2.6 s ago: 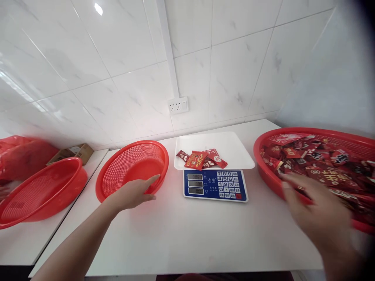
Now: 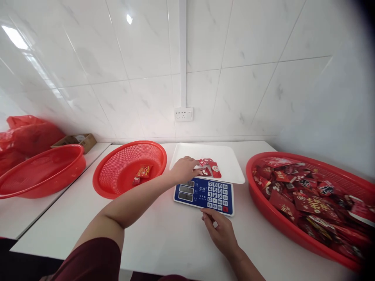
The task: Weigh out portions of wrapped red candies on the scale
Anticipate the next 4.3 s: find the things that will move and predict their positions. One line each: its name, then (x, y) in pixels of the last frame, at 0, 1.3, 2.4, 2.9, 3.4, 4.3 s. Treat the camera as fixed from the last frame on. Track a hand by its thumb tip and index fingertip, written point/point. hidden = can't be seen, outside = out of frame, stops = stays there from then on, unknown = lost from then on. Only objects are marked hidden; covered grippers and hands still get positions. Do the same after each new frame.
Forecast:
red candy packet with round logo: (214, 169) (214, 163) (204, 159) (178, 168) (153, 176) (153, 176)
dark red candy with white label: (204, 171) (137, 178) stops
left hand: (201, 171)/(200, 167) (210, 166)/(218, 158) (198, 162)/(202, 160) (155, 168)/(153, 158) (199, 187)/(203, 189) (180, 167)/(186, 168)
right hand: (206, 214)/(200, 212) (205, 213)/(200, 210) (205, 212)/(200, 209) (208, 213)/(200, 207) (272, 183)/(272, 182) (297, 192)/(297, 190)

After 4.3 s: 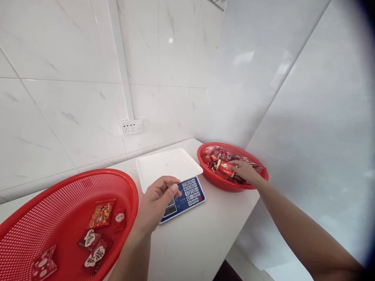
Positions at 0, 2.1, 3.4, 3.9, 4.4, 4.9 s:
left hand: (175, 184)/(178, 183) (179, 182)/(179, 184) (171, 184)/(171, 181) (171, 185)/(168, 178) (167, 178)/(166, 175) (171, 178)/(170, 175)
right hand: (229, 165)/(226, 164) (226, 149)/(226, 145) (172, 171)/(171, 162) (173, 177)/(165, 171) (215, 162)/(211, 155) (231, 173)/(224, 164)

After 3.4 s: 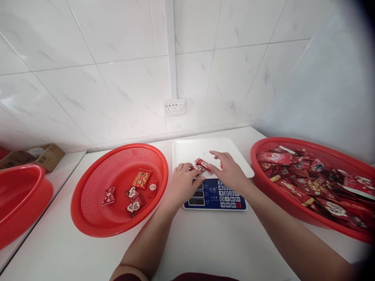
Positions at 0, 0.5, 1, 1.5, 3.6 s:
left hand: (203, 176)/(203, 173) (203, 177)/(201, 168) (199, 169)/(199, 165) (203, 170)/(203, 167) (202, 171)/(203, 167)
right hand: (208, 162)/(209, 152) (207, 169)/(200, 159) (282, 168)/(275, 156) (310, 190)/(299, 173) unknown

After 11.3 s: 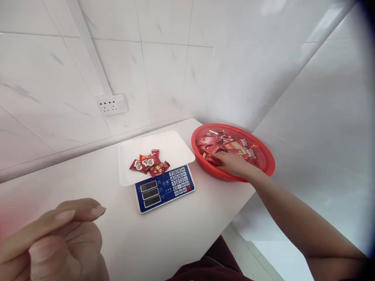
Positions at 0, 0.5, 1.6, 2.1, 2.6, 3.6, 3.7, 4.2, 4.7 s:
red plastic mesh basket: (54, 204) (54, 204) (54, 204) (54, 204) outside (41, 208) stops
small red and orange candies: (151, 155) (151, 155) (151, 155) (151, 155) (151, 155) (151, 155) (151, 155) (150, 156) (131, 152)
dark red candy with white label: (148, 162) (148, 162) (148, 162) (148, 162) (148, 162) (148, 162) (148, 162) (146, 162) (128, 158)
red candy packet with gold stripe: hidden (197, 145) (163, 159) stops
right hand: (218, 163)/(211, 155) (201, 151)/(200, 146) (180, 225)/(179, 231) (180, 221)/(177, 226) (181, 222)/(178, 227) stops

